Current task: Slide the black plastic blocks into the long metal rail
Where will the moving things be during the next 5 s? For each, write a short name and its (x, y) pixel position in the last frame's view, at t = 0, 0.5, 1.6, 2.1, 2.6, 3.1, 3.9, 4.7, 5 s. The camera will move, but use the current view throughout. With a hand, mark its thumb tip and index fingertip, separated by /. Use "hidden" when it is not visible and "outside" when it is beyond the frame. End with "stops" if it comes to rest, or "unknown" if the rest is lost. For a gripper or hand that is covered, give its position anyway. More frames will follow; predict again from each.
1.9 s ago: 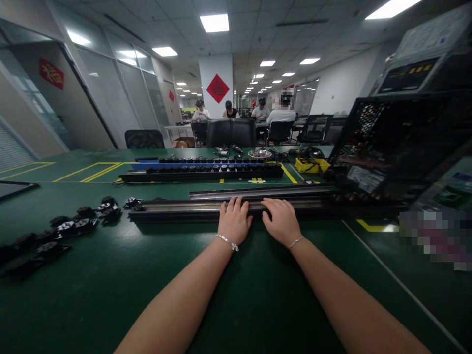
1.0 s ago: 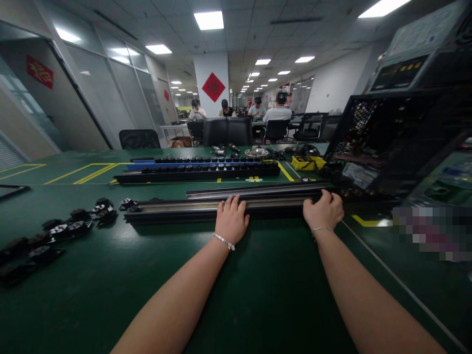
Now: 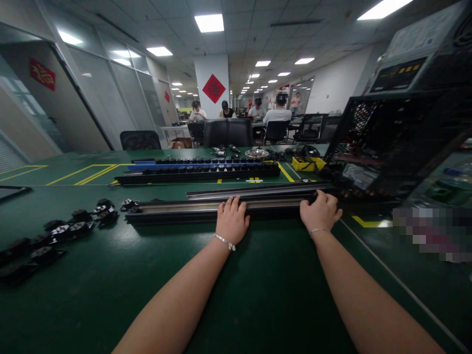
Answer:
black plastic block: (312, 198) (307, 199) (297, 200) (289, 201) (278, 201) (268, 201) (261, 200) stops
left hand: (248, 216)/(247, 204) (248, 216)/(247, 204) (248, 216)/(246, 204) (248, 216)/(246, 204) (257, 214)/(249, 198) (257, 217)/(257, 201) (258, 219)/(262, 204) unknown
right hand: (307, 202)/(316, 192) (303, 202)/(308, 193) (293, 202)/(295, 194) (286, 203)/(287, 194) (273, 206)/(277, 193) (266, 208)/(270, 194) (262, 209)/(262, 195) (228, 231)/(219, 223) (231, 233)/(222, 231)

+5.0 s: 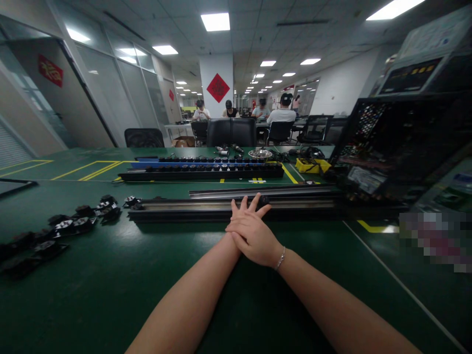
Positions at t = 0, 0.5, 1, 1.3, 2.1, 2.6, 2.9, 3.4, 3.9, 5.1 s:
black plastic block: (263, 200) (263, 200) (263, 200) (263, 200) (258, 201) (253, 201) (250, 201) (241, 202) (232, 201) (217, 202)
left hand: (257, 217)/(271, 206) (258, 217)/(267, 206) (257, 216)/(266, 207) (257, 216)/(266, 207) (252, 220)/(262, 207) (249, 220)/(258, 205) (250, 219)/(257, 204) (239, 219)/(247, 204) (231, 219)/(240, 204) (214, 219)/(224, 205)
right hand: (233, 233)/(225, 232) (240, 231)/(233, 228) (238, 232)/(237, 236) (240, 236)/(241, 240) (271, 216)/(266, 198) stops

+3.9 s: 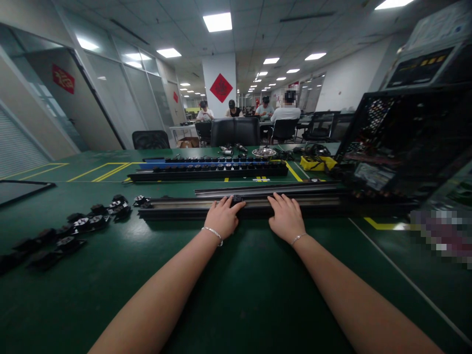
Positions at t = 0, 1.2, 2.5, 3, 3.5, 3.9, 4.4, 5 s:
black plastic block: (237, 199) (222, 200) (201, 200) (190, 200) (185, 200) (181, 200) (170, 200) (163, 201)
left hand: (236, 217)/(245, 202) (219, 217)/(229, 202) (199, 217)/(208, 203) (187, 216)/(196, 204) (184, 216)/(192, 204) (179, 216)/(186, 204) (169, 216)/(176, 204) (157, 214)/(164, 204)

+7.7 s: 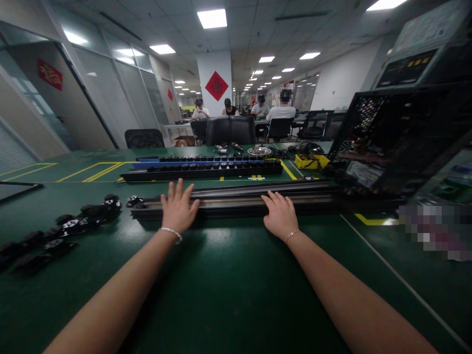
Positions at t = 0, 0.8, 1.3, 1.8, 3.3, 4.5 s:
black plastic block: hidden hidden (340, 196) (336, 196) hidden (293, 195)
left hand: (199, 199)/(193, 186) (230, 208)/(229, 198) (230, 208)/(228, 201) stops
right hand: (269, 213)/(262, 197) (328, 198)/(346, 188) (328, 198)/(352, 189) (328, 199)/(344, 189) unknown

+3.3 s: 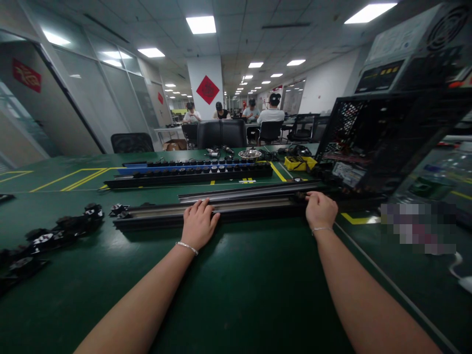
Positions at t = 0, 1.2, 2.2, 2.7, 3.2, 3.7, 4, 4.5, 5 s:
black plastic block: hidden (282, 198) (270, 199) (261, 200) (252, 201) (245, 202) (241, 202) (238, 203) (234, 204)
left hand: (218, 214)/(215, 210) (218, 215)/(216, 209) (218, 215)/(215, 208) (218, 214)/(215, 208) (220, 217)/(217, 207) (220, 220)/(220, 208) (220, 221)/(221, 207) (222, 226)/(232, 208) (224, 227)/(235, 209)

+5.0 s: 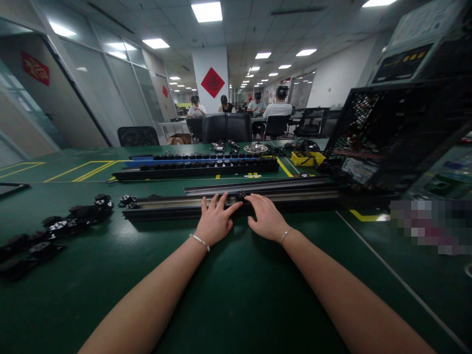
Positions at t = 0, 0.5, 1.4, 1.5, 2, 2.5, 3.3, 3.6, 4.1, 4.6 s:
black plastic block: (240, 198) (236, 198) (230, 197) (229, 197) (227, 197) (220, 198) (208, 197) stops
left hand: (229, 220)/(241, 203) (233, 220)/(242, 201) (232, 218)/(238, 199) (232, 218)/(237, 200) (231, 216)/(235, 199) (226, 213)/(228, 199) (216, 213)/(217, 200) (215, 217)/(215, 199) stops
right hand: (250, 217)/(244, 199) (246, 216)/(242, 197) (260, 213)/(254, 199) stops

